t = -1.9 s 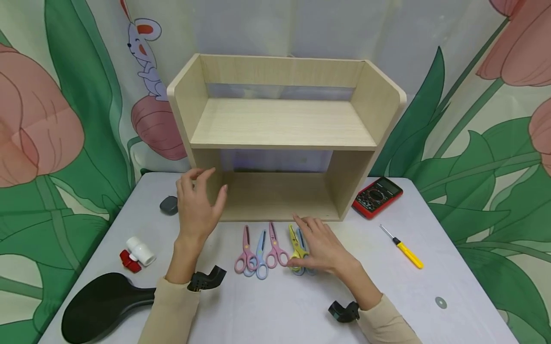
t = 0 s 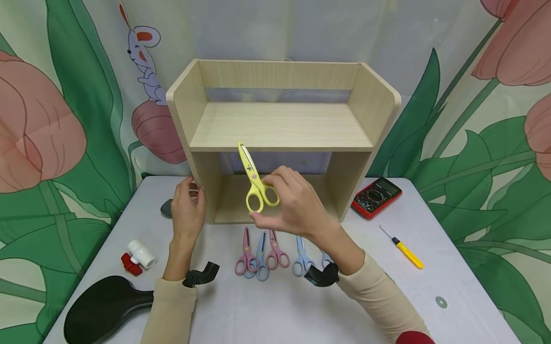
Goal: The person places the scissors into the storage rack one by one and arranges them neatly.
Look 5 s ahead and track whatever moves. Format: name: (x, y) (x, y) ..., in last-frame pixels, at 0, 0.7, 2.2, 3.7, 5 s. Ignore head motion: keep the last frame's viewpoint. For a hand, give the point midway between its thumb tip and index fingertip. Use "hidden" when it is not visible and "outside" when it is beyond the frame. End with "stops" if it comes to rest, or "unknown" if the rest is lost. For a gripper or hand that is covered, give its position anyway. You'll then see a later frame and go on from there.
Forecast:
yellow scissors: (256, 183) (224, 131) (210, 131) stops
pink scissors: (246, 255) (246, 255) (246, 255) (243, 252) (239, 129)
right hand: (259, 200) (225, 145) (233, 206) (254, 263) (248, 145)

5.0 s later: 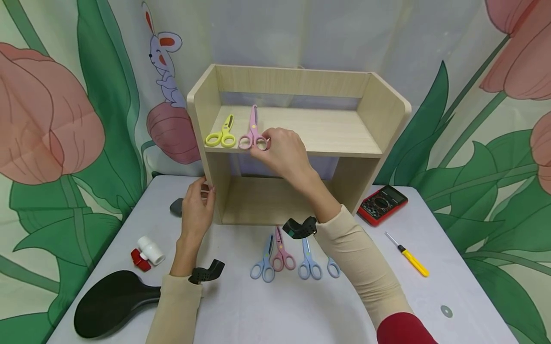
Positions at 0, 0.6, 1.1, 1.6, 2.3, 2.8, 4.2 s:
pink scissors: (282, 252) (282, 252) (282, 252) (282, 252) (280, 249) (281, 249) (283, 172)
right hand: (262, 147) (259, 140) (262, 142) (269, 198) (279, 255) (284, 264) (284, 188)

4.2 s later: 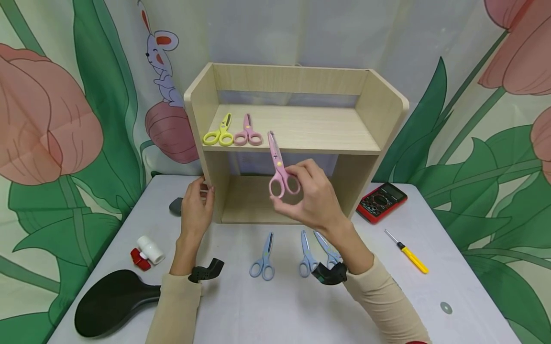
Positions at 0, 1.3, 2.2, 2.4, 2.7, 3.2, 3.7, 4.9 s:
pink scissors: (280, 170) (277, 132) stops
blue scissors: (265, 259) (265, 259) (265, 259) (265, 259) (265, 259) (266, 257) (269, 252) (282, 192)
right hand: (282, 186) (277, 137) (271, 211) (270, 228) (269, 249) (271, 269) (281, 262) (295, 209)

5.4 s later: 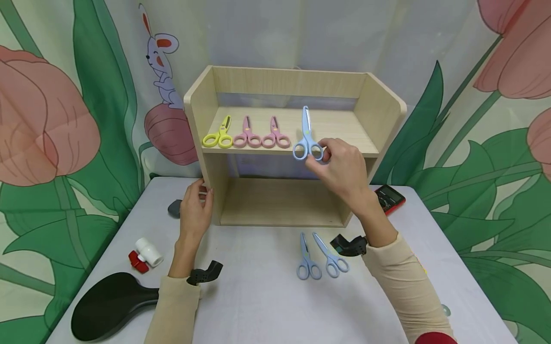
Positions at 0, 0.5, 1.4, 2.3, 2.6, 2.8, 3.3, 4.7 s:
blue scissors: (307, 260) (307, 260) (307, 260) (306, 258) (306, 257) (305, 257) (298, 248) (331, 137)
right hand: (318, 153) (316, 140) (311, 176) (307, 256) (307, 270) (308, 271) (302, 260) (333, 146)

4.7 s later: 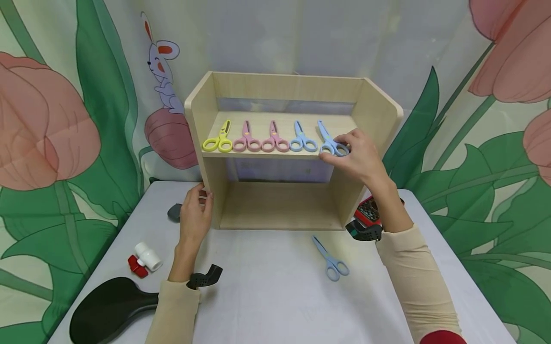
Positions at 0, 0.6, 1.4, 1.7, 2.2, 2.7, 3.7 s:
blue scissors: (331, 260) (331, 260) (331, 260) (331, 260) (330, 260) (334, 222) (354, 142)
right hand: (331, 149) (332, 141) (333, 240) (330, 267) (332, 271) (339, 236) (358, 150)

